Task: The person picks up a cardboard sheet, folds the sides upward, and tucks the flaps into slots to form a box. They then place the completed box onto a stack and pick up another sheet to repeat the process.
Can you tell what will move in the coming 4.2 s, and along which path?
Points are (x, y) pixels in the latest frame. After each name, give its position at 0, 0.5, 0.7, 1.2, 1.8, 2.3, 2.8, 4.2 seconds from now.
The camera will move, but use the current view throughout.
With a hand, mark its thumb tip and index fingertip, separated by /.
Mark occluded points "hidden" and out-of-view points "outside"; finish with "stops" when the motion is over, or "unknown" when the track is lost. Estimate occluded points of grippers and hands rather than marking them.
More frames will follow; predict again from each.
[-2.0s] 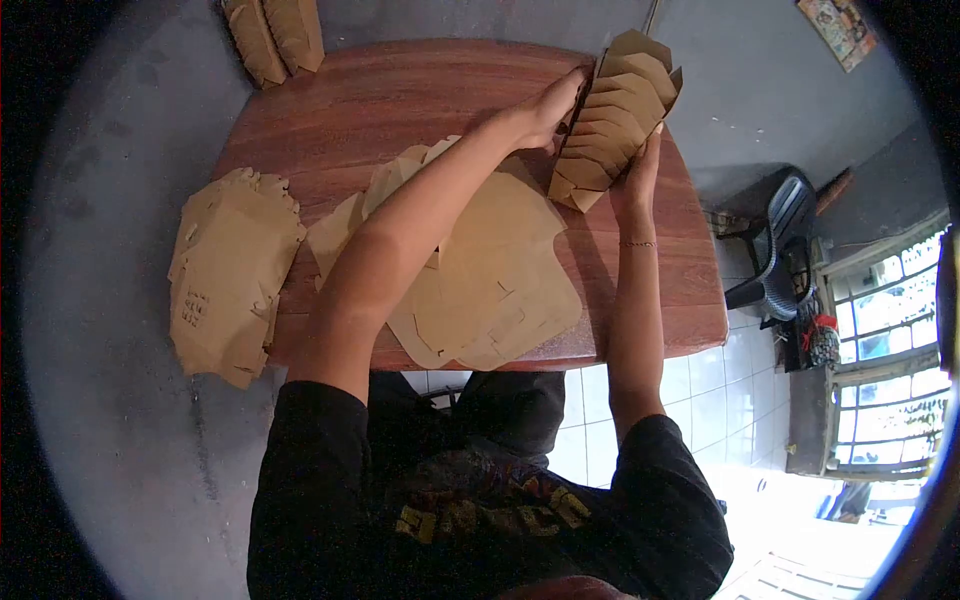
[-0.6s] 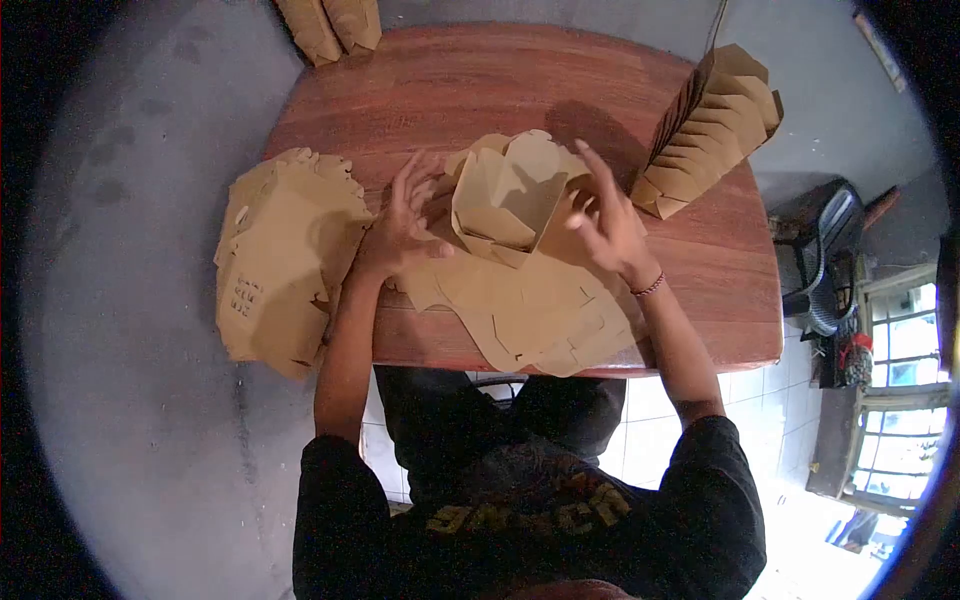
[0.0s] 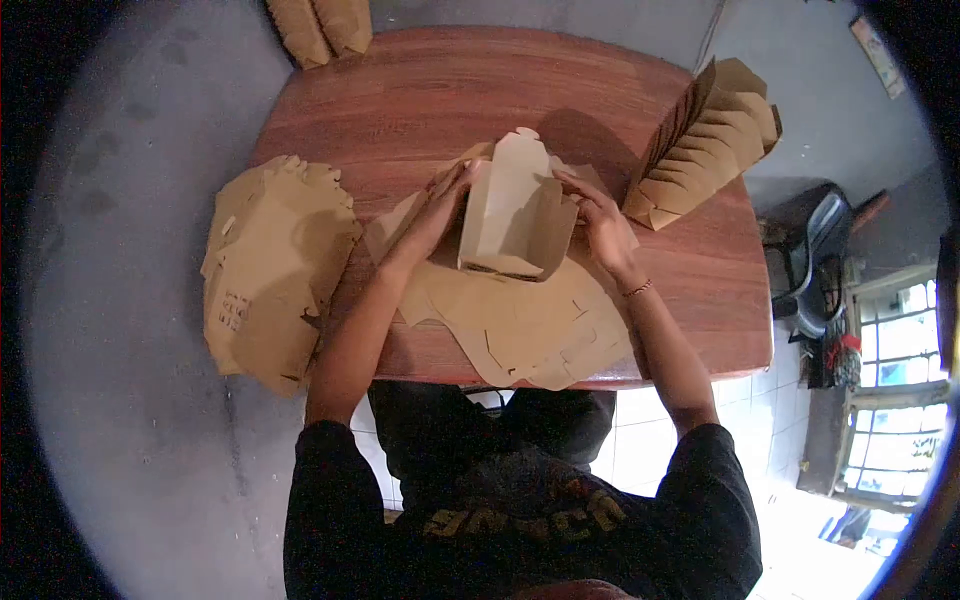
brown cardboard takeout box: (516, 214) (480, 246) (488, 246) (488, 268) (539, 216) (557, 243) (559, 235) (542, 190)
left hand: (480, 168)/(475, 156) (437, 164)/(475, 175) (433, 158)/(473, 186) (424, 160)/(450, 198) (437, 177)/(455, 179) (476, 199)/(485, 195) (510, 232)/(503, 226) (525, 240)/(531, 206)
right hand: (573, 192)/(556, 172) (549, 229)/(548, 204) (546, 230)/(541, 215) (541, 252)/(536, 244) (577, 201)/(572, 196) (574, 198)/(567, 177) (634, 187)/(570, 168) (564, 218)/(559, 200)

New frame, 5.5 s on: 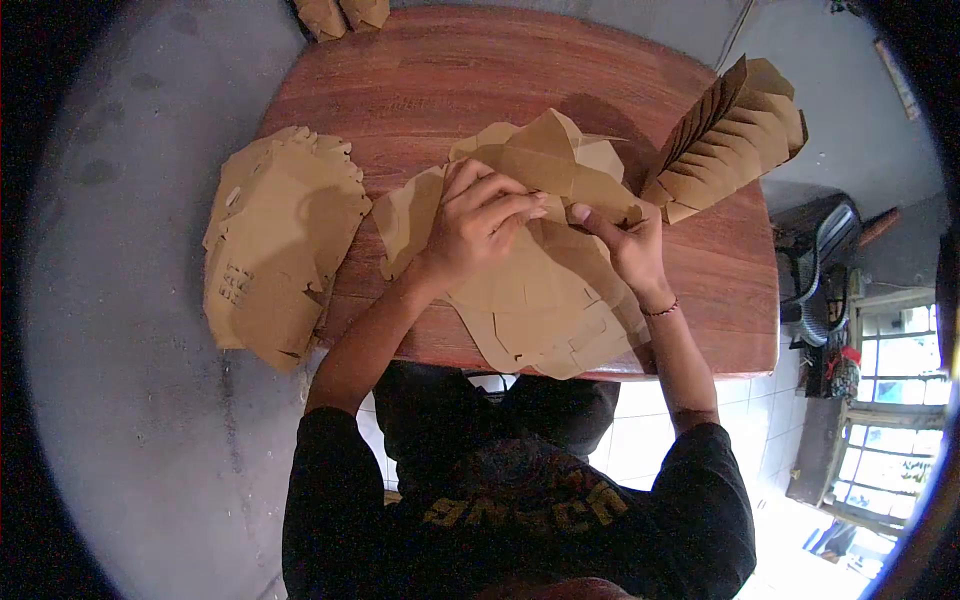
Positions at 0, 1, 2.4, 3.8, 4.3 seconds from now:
brown cardboard takeout box: (561, 174) (565, 198) (567, 219) stops
left hand: (528, 212)/(538, 203) (537, 213)/(548, 177) (516, 209)/(535, 194) (523, 237)/(553, 220) (523, 240)/(556, 226)
right hand: (577, 211)/(576, 202) (570, 220)/(571, 200) (565, 255)/(575, 194) (570, 249)/(578, 191) (571, 247)/(575, 195)

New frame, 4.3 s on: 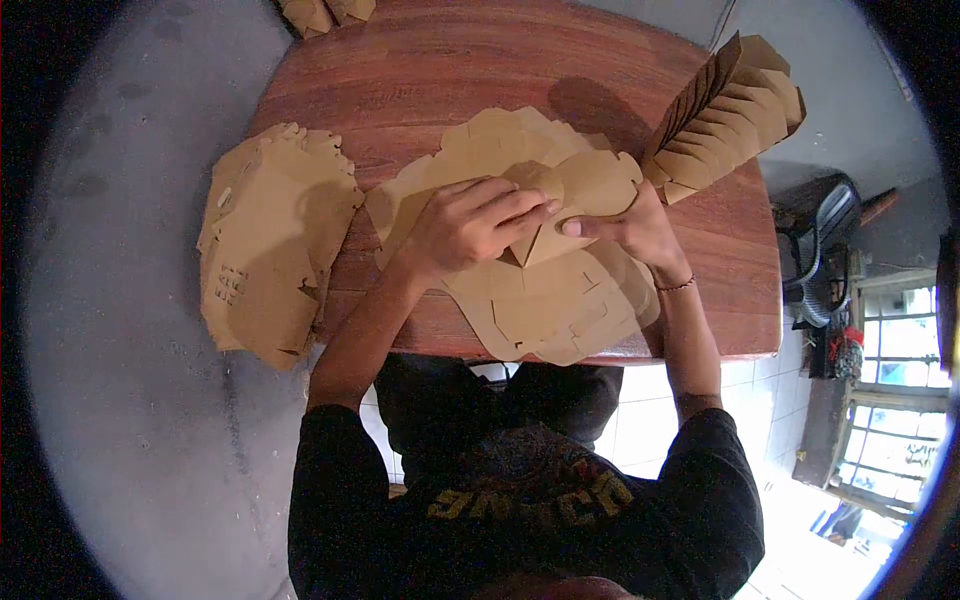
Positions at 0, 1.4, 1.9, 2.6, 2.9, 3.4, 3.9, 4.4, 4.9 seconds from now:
brown cardboard takeout box: (567, 206) (550, 193) (546, 208) (549, 229) (550, 235) (571, 241) (483, 98) (557, 146) (563, 147)
left hand: (518, 225)/(551, 209) (523, 183)/(508, 132) (527, 184)/(523, 135) (513, 172)/(527, 156) (508, 168)/(519, 144) (539, 238)/(545, 168) (425, 119)/(435, 106) (492, 171)/(493, 130) (512, 201)/(497, 122)
right hand: (568, 230)/(570, 177) (555, 259)/(558, 217) (654, 218)/(564, 207) (615, 199)/(557, 185) (605, 203)/(562, 192) (606, 212)/(571, 204) (667, 154)/(635, 144) (545, 217)/(562, 160) (547, 226)/(567, 159)

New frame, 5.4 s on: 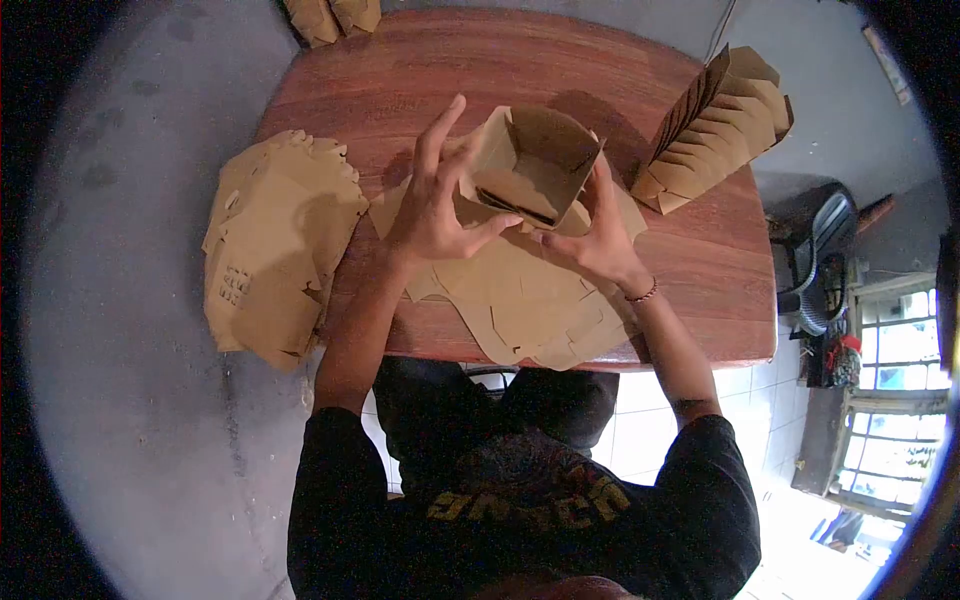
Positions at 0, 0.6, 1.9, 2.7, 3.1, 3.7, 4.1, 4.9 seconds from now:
brown cardboard takeout box: (531, 165) (524, 176) (537, 157) (538, 157) (507, 211) (497, 226) (493, 234) (485, 206)
left hand: (517, 213)/(490, 126) (472, 212)/(481, 200) (487, 194)/(480, 181) (499, 190)/(491, 184) (459, 208)/(487, 165) (467, 210)/(499, 174) (466, 198)/(488, 173) (454, 179)/(459, 152)
right hand: (535, 236)/(588, 136) (552, 227)/(598, 133) (546, 214)/(589, 137) (548, 221)/(585, 144) (554, 232)/(568, 149) (548, 242)/(548, 160) (546, 250)/(537, 169) (522, 246)/(530, 168)

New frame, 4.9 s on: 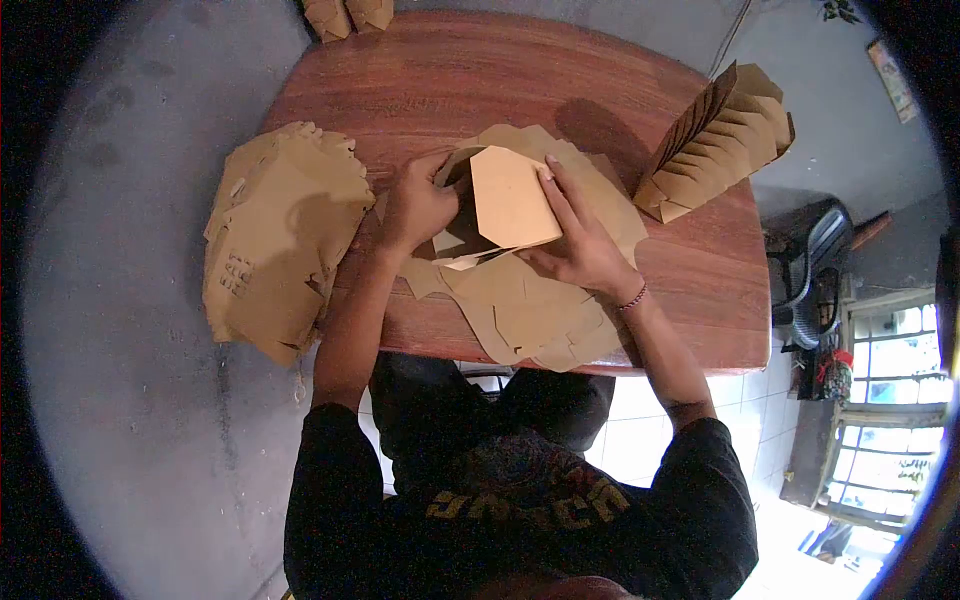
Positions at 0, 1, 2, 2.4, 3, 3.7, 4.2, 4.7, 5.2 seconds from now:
brown cardboard takeout box: (495, 207) (492, 217) (512, 177) (511, 179) (514, 180) (513, 181) (502, 177) (508, 175) (545, 150)
left hand: (465, 179)/(471, 153) (474, 193)/(481, 168) (498, 204)/(476, 110) (504, 205)/(490, 119) (507, 203)/(499, 136) (515, 195)/(499, 148) (504, 191)/(482, 139) (504, 192)/(481, 133) (489, 182)/(434, 98)
right hand: (528, 248)/(541, 172) (525, 277)/(534, 179) (533, 230)/(564, 160) (545, 211)/(556, 163) (540, 212)/(559, 162) (532, 220)/(563, 161) (539, 224)/(565, 161) (536, 227)/(568, 158) (577, 199)/(588, 149)

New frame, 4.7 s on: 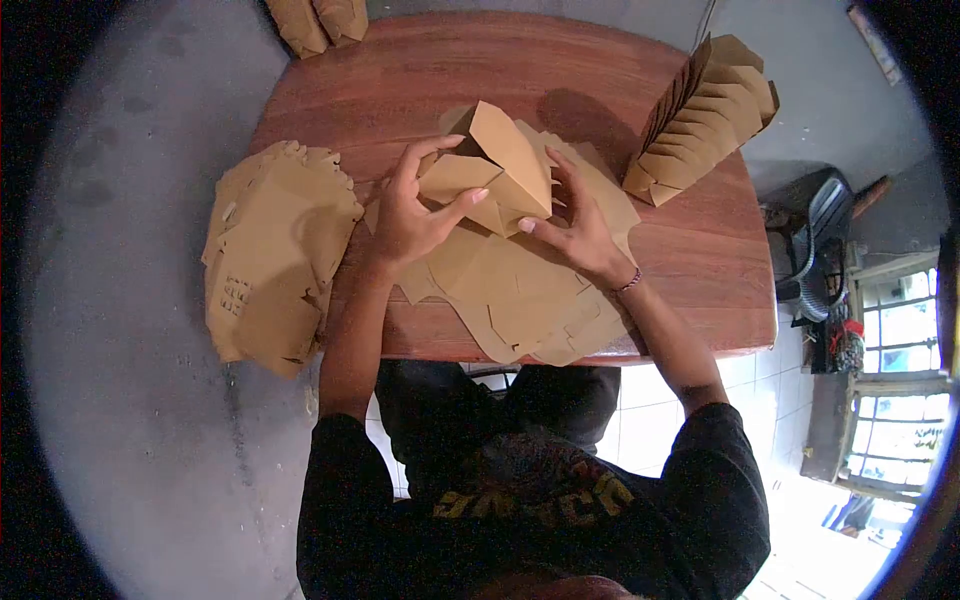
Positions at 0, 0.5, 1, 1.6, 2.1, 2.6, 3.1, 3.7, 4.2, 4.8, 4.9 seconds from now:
brown cardboard takeout box: (487, 174) (524, 144) (507, 152) (529, 203) (547, 182) (825, 50) (781, 29) (779, 24) (754, 45) (770, 61) (770, 61)
stack of nested cardboard boxes: (702, 122) (702, 122) (702, 122) (702, 122) (702, 122) (702, 122) (709, 117) (707, 135) (704, 147) stops
left hand: (483, 191)/(455, 135) (467, 182)/(405, 106) (514, 210)/(489, 151) (439, 211)/(492, 192) (479, 194)/(515, 161) (654, 187)/(602, 93) (706, 206)/(658, 105) (746, 102)/(727, 63) (732, 115)/(731, 100) (739, 120)/(734, 99) (742, 123)/(733, 98)
right hand: (521, 223)/(548, 150) (559, 191)/(568, 139) (513, 241)/(569, 156) (558, 282)/(542, 183) (581, 261)/(592, 137) (837, 86)/(821, 57) (803, 64)/(785, 47) (803, 58)/(775, 39) (783, 76)/(788, 51) (821, 78)/(831, 37) (862, 53)/(835, 17)

